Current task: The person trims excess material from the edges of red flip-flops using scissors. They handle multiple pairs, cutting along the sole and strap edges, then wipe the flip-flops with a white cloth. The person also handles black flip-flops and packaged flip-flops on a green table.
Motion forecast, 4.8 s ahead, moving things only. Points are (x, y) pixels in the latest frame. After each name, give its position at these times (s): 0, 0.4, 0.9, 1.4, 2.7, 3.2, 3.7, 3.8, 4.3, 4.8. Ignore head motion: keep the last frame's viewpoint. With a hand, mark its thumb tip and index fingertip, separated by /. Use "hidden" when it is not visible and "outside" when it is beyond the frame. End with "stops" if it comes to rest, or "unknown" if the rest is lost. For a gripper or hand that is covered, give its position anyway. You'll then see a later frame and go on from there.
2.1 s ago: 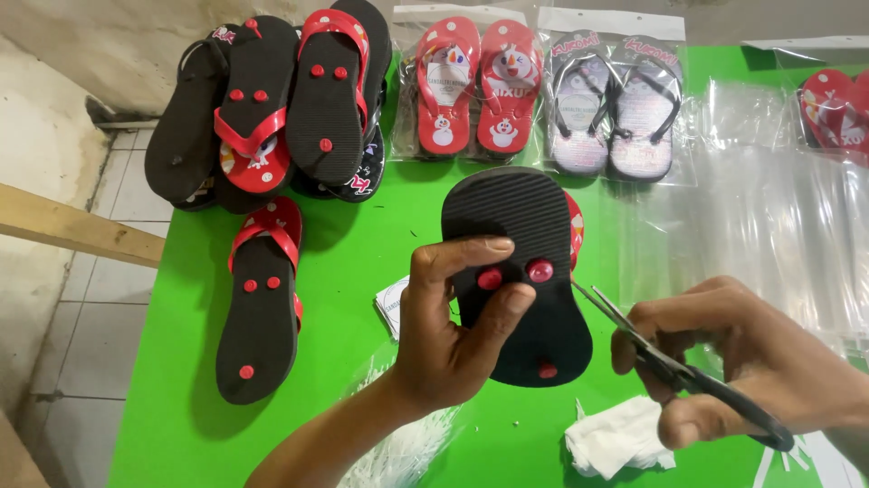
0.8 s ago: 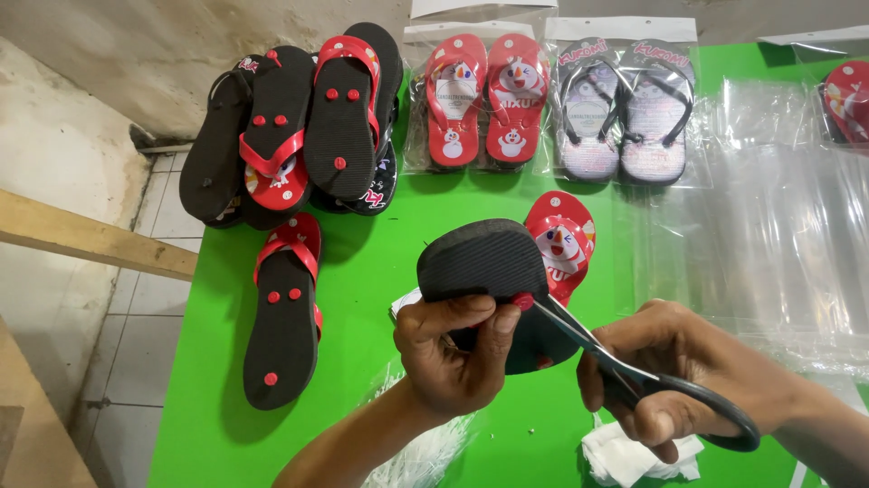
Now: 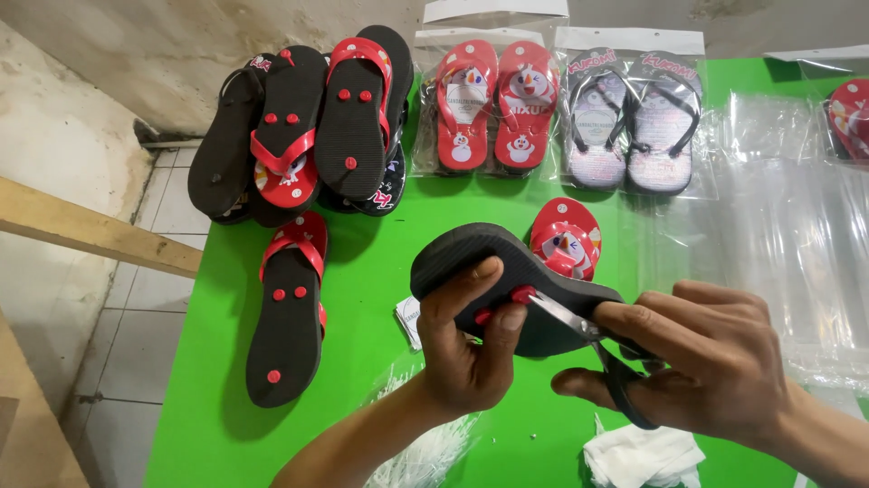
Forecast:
red flip-flop with black sole: (511, 287) (511, 287) (517, 296) (518, 293) (532, 303) (529, 293) (526, 294) (526, 294) (523, 302) (522, 306)
black-handled scissors: (602, 339) (603, 336) (631, 354) (627, 348) (624, 349) (631, 343) (633, 343) (635, 345) (639, 348) (636, 352)
left hand: (507, 311)/(487, 271) (507, 311)/(490, 271) (519, 323)/(513, 281) (523, 319)/(510, 276) (534, 327)/(528, 274) (537, 318)/(524, 262) (537, 321)/(526, 266) (536, 324)/(527, 264) (537, 331)/(539, 271) (536, 336)/(541, 271)
right hand: (556, 400)/(600, 317) (562, 395)/(602, 315) (620, 420)/(587, 368) (597, 409)/(593, 339) (592, 418)/(612, 331) (601, 404)/(615, 342) (604, 402)/(630, 342) (613, 415)/(627, 343) (614, 418)/(637, 348) (631, 423)/(633, 358)

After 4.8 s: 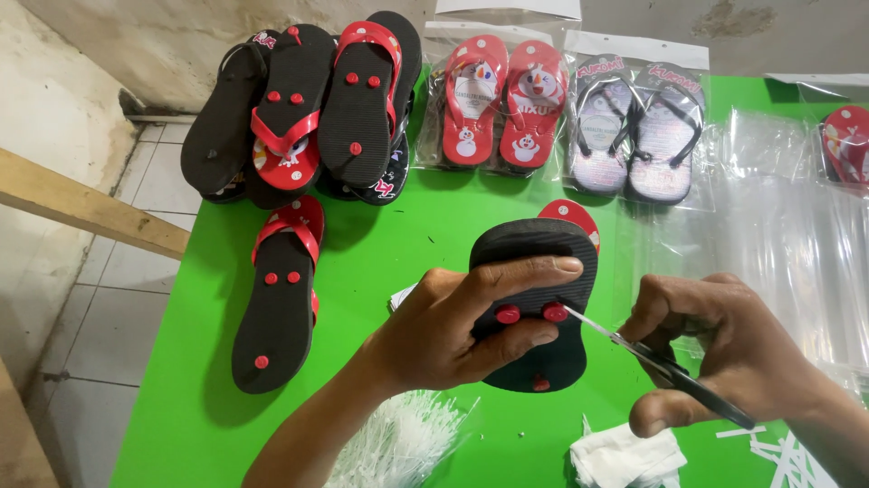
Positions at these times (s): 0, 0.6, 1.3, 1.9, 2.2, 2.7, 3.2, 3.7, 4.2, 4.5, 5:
red flip-flop with black sole: (536, 302) (537, 322) (530, 328) (523, 338) (522, 340) (519, 340) (523, 336) (511, 334) (509, 300) (499, 277) (468, 249)
black-handled scissors: (645, 355) (640, 380) (629, 380) (622, 381) (621, 382) (615, 378) (612, 380) (626, 365) (609, 297) (632, 325) (629, 361)
left hand: (548, 334)/(560, 268) (547, 350)/(573, 289) (540, 357)/(575, 296) (539, 365)/(581, 303) (534, 366)/(579, 302) (534, 366)/(579, 303) (538, 356)/(576, 272) (518, 290)/(529, 198) (520, 304)/(512, 181) (511, 283)/(490, 170) (460, 213)/(412, 133)
right hand: (639, 426)/(640, 362) (670, 440)/(654, 385) (639, 440)/(658, 389) (648, 447)/(661, 394) (630, 444)/(656, 399) (640, 441)/(660, 389) (650, 442)/(660, 390) (622, 413)/(652, 351) (613, 315)/(607, 279) (641, 358)/(626, 316) (651, 398)/(630, 335)

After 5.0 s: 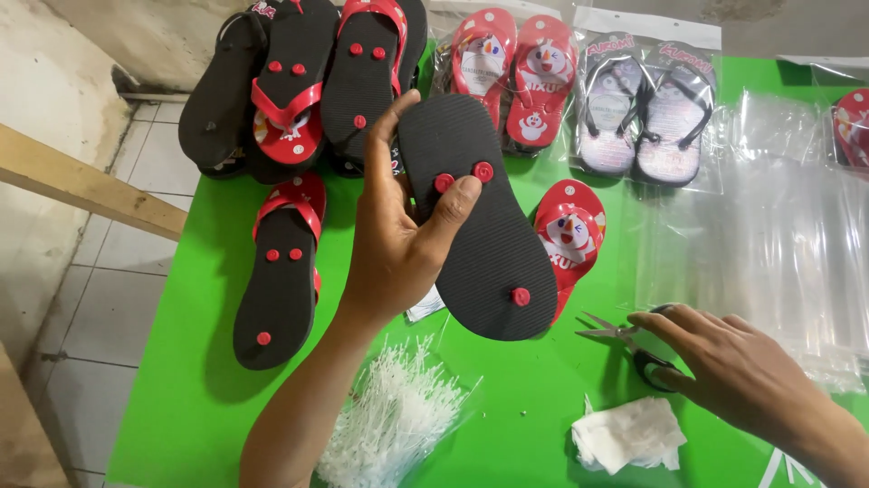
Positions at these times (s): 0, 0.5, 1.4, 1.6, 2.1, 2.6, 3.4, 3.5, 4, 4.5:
red flip-flop with black sole: (478, 220) (470, 223) (510, 272) (498, 254) (458, 222) (427, 207) (602, 201) (587, 210) (579, 215) (530, 239)
white cloth: (627, 434) (610, 441) (598, 401) (496, 372) (508, 367) (468, 350) (696, 179) (672, 177) (665, 189) (644, 173)
left hand: (471, 182)/(421, 98) (448, 165)/(434, 122) (505, 214)/(510, 184) (487, 201)/(493, 177) (422, 165)/(431, 148) (372, 156)/(369, 119) (486, 200)/(473, 165) (492, 210)/(484, 176) (499, 205)/(499, 177) (454, 173)/(476, 184)
right hand: (653, 379)/(633, 318) (635, 441)/(605, 412) (602, 316)/(574, 300) (518, 309)/(499, 297) (538, 337)/(516, 328) (512, 333)/(497, 312) (694, 230)/(696, 186) (692, 225)/(678, 177) (677, 228)/(667, 187) (710, 187)/(690, 152)

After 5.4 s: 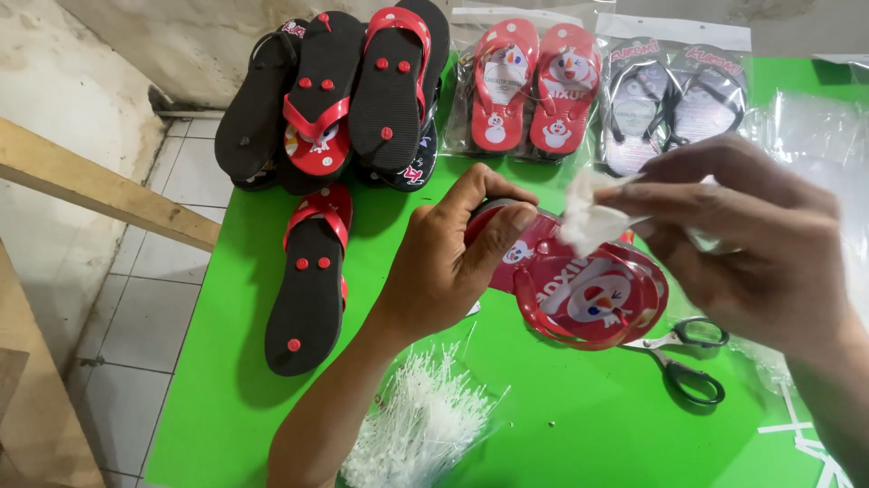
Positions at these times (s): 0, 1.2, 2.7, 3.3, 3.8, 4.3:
red flip-flop with black sole: (570, 275) (587, 292) (567, 292) (537, 187) (519, 153) (411, 100)
white cloth: (591, 217) (679, 271) (648, 324) (657, 249) (607, 173) (429, 189)
left hand: (522, 217)/(524, 214) (543, 282)/(523, 241) (560, 302)/(542, 260) (457, 163)/(457, 160) (476, 169)/(460, 135) (350, 134)/(335, 93)
right hand: (651, 213)/(624, 189) (714, 238)/(662, 273) (608, 312)/(591, 289) (613, 237)/(636, 215) (633, 148)/(607, 144) (440, 185)/(436, 180)

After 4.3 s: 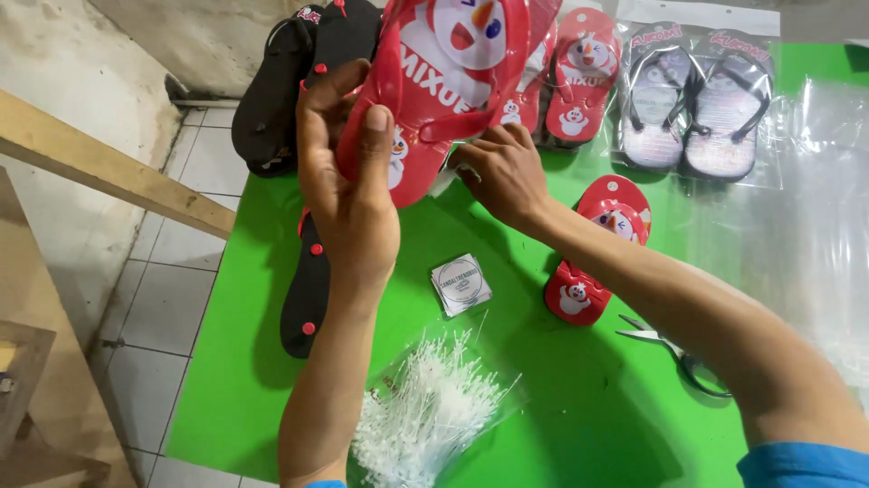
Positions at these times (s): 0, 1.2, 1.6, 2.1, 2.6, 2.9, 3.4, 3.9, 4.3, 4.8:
red flip-flop with black sole: (441, 75) (464, 137) (464, 143) (537, 210) (557, 216) (544, 249) stops
red flip-flop with black sole: (600, 237) (600, 237) (600, 237) (600, 237) (600, 237) (621, 259) (656, 192) (591, 179) (607, 187) (608, 194)
white cloth: (445, 176) (553, 477) (503, 384) (645, 455) (721, 403) (773, 335) (739, 188) (609, 342) outside outside
left hand: (375, 113)/(360, 72) (417, 131)/(415, 87) (433, 142)/(420, 92) (511, 227)/(516, 181) (540, 235)/(517, 190) (626, 236)/(633, 187) (624, 126)/(642, 115) (541, 122)/(568, 77) (552, 132)/(586, 87) (556, 137)/(592, 91)
right hand: (456, 171)/(453, 167) (609, 441)/(595, 450) (558, 377)/(546, 371) (671, 457)/(658, 452) (724, 424)/(701, 414) (762, 374)/(746, 344) (712, 209)/(710, 183) (591, 364)/(571, 350) outside outside

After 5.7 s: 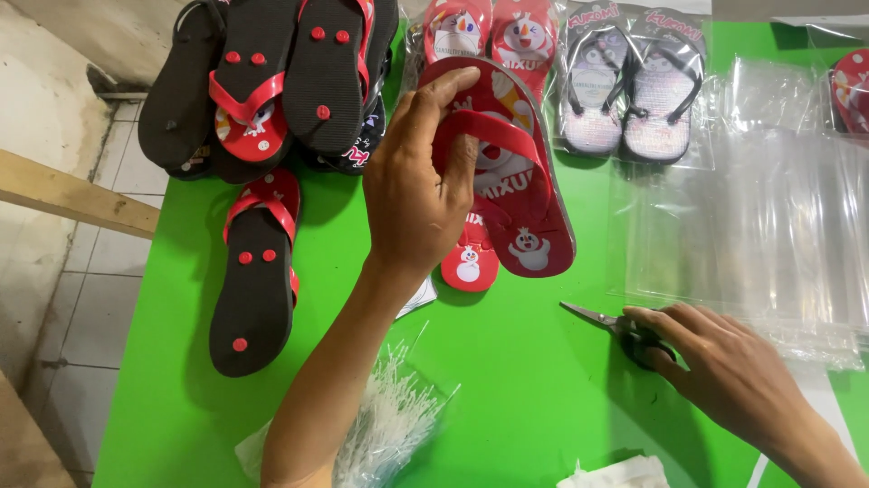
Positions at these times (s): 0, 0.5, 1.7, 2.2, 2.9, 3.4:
red flip-flop with black sole: (505, 165) (514, 170) (631, 153) (646, 144) (614, 179) (640, 258)
black-handled scissors: (627, 329) (710, 244) (746, 204) (740, 194) (713, 194) (792, 170)
left hand: (465, 128)/(469, 77) (475, 140)/(477, 82) (621, 230)/(538, 101) (630, 258)/(567, 90) (581, 211)/(525, 64) (576, 256)/(564, 238)
right hand: (649, 361)/(631, 312) (694, 269)/(682, 237) (658, 229)/(708, 182) (667, 223)/(692, 152) (659, 229)/(636, 170) (704, 214)/(725, 158)

